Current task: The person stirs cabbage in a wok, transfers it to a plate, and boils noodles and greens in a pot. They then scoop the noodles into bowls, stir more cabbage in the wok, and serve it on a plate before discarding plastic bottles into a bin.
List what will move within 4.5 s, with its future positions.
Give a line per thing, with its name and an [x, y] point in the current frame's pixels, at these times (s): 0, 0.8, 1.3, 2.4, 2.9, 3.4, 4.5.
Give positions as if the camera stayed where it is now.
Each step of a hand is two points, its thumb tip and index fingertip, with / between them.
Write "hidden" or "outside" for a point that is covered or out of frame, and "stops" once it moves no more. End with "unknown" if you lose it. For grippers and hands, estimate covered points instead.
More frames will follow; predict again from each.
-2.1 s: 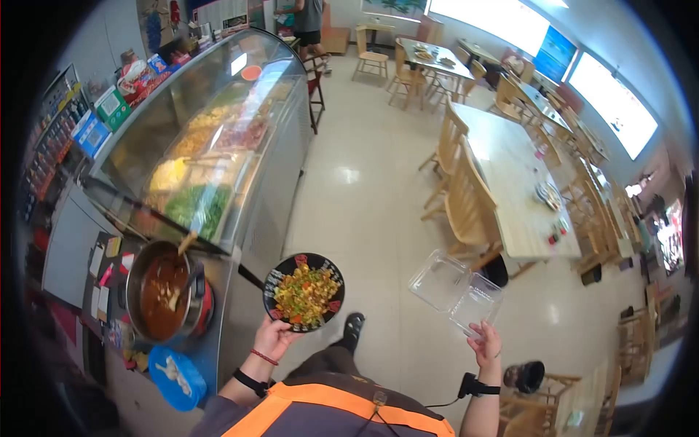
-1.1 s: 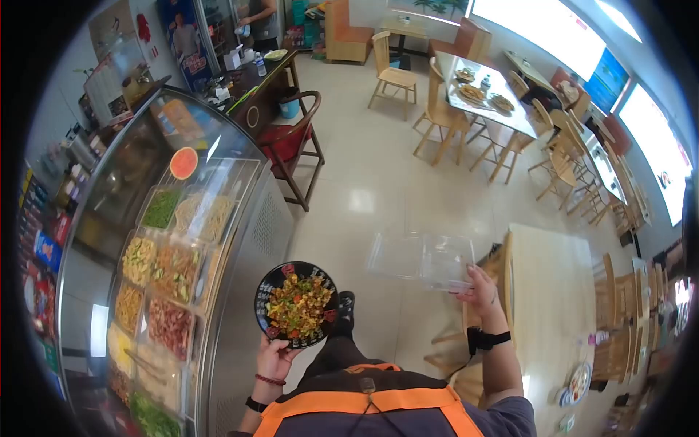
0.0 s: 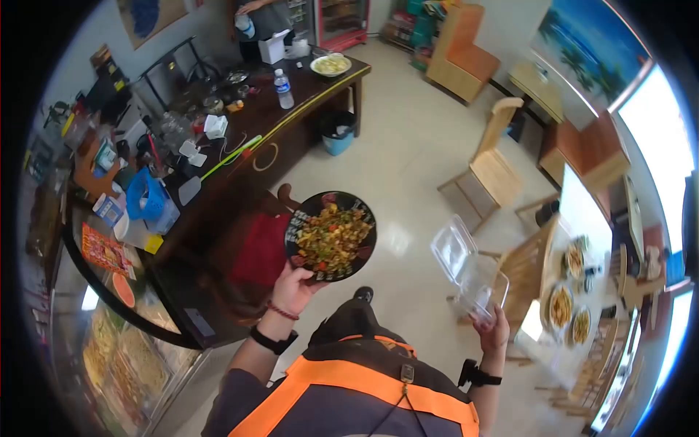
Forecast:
black bowl of stir-fry: [331, 236] [343, 76] [296, 76] [296, 84] stops
clear plastic clamshell container: [470, 270] [439, 101] [393, 91] [368, 85] [359, 73] [333, 95] [330, 57]
water bottle with blue label: [284, 91] [284, 91] [284, 91] [287, 93] [342, 87] [364, 97] [338, 77]
left hand: [307, 273]/[306, 248] [349, 84]/[342, 84] [307, 76]/[297, 83] [293, 81]/[281, 86] [352, 73]/[335, 72] [375, 85]/[357, 86] [349, 62]/[333, 59]
right hand: [497, 304]/[490, 300] [464, 93]/[464, 99] [414, 83]/[414, 84] [385, 64]/[390, 69] [377, 66]/[378, 63] [353, 74]/[350, 77] [355, 53]/[340, 49]

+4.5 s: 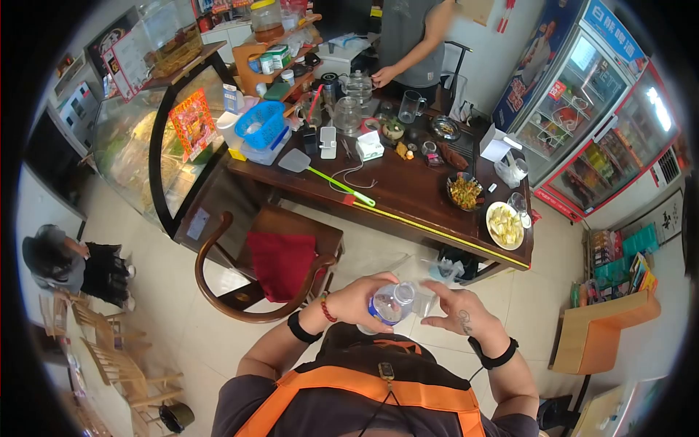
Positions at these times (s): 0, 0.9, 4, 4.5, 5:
clear plastic clamshell container: [415, 286] [464, 311] hidden [328, 393] [165, 418]
water bottle with blue label: [388, 306] [439, 373] hidden [254, 425] outside
left hand: [389, 330]/[400, 298] [478, 382]/[557, 417] unknown
right hand: [427, 323]/[436, 294] [448, 334]/[464, 320] unknown

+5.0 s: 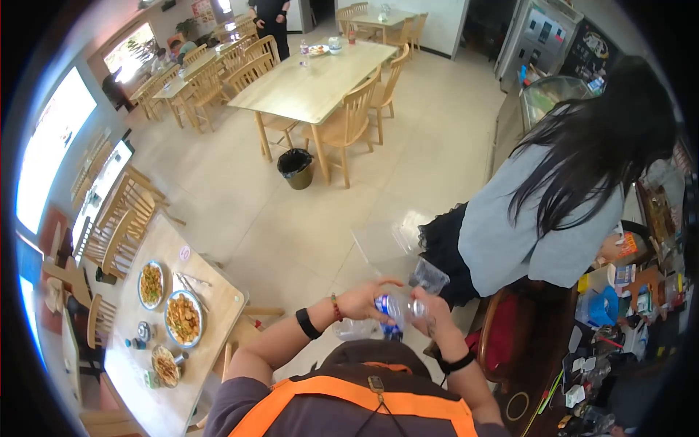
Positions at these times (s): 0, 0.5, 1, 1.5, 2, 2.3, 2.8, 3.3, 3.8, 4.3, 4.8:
clear plastic clamshell container: [402, 257] [384, 158] [415, 85] [432, 57] [423, 26] [421, 30] [437, 34] [435, 38] [457, 41] [476, 39] [501, 43]
water bottle with blue label: [384, 312] [393, 192] [413, 103] [447, 56] [426, 23] [424, 25] [435, 28] [436, 34] [457, 41] [471, 37] [495, 40]
water bottle with pink label: [304, 52] [304, 52] [304, 52] [304, 52] [304, 52] [304, 52] [304, 52] [351, 25] [413, 23] [458, 28] [489, 35]
left hand: [391, 324]/[395, 306] [400, 193]/[391, 185] [420, 99]/[419, 104] [452, 54]/[447, 56] [428, 22]/[426, 23] [422, 25]/[420, 23] [309, 40]/[296, 40] [355, 22]/[348, 20] [393, 3]/[387, 2] [424, 11]/[421, 10] [490, 35]/[492, 33]
right hand: [408, 311]/[414, 299] [421, 141]/[420, 138] [425, 76]/[419, 72] [456, 45]/[456, 49] [428, 20]/[434, 19] [429, 21]/[430, 23] [437, 22]/[441, 24] [440, 30]/[441, 31] [458, 40]/[460, 42] [472, 36]/[474, 37] [494, 38]/[496, 39]

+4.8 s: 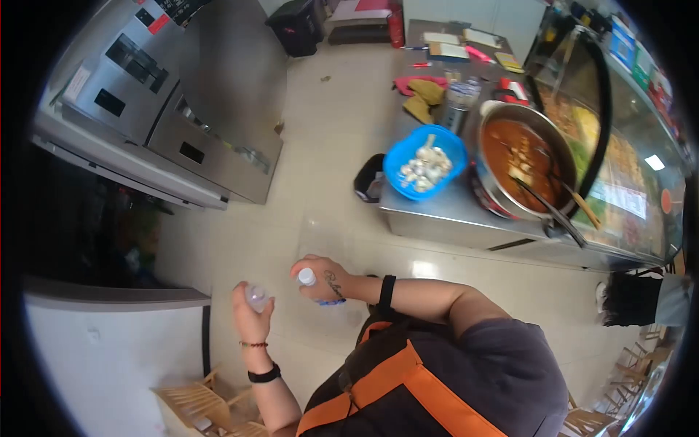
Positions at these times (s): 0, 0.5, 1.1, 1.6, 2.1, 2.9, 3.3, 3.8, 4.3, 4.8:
clear plastic clamshell container: [324, 249] [259, 97] [301, 14] outside outside hidden hidden hidden hidden hidden
water bottle with blue label: [322, 291] [253, 121] [283, 30] outside outside hidden hidden hidden hidden hidden
water bottle with pink label: [257, 297] [251, 130] [287, 36] outside outside hidden hidden hidden hidden hidden
dark gray trash bin lid: [293, 11] [293, 11] [293, 11] [293, 11] [292, 13] outside [262, 6] hidden hidden hidden
dark printed door curtain: hidden hidden [186, 6] [186, 6] [186, 6] [186, 6] [201, 4] hidden hidden hidden
left hand: [270, 302]/[247, 285] [251, 130]/[246, 119] [283, 33]/[286, 27] [283, 6]/[284, 13] [293, 13]/[296, 15] outside [185, 6]/[178, 11] [162, 45]/[160, 50] [148, 67]/[148, 68] [137, 79]/[137, 80]
right hand: [303, 289]/[298, 277] [244, 116]/[245, 108] [285, 24]/[289, 22] outside outside [297, 8]/[297, 10] [260, 15]/[265, 18] [196, 37]/[198, 41] [169, 50]/[170, 53] [159, 64]/[160, 64]

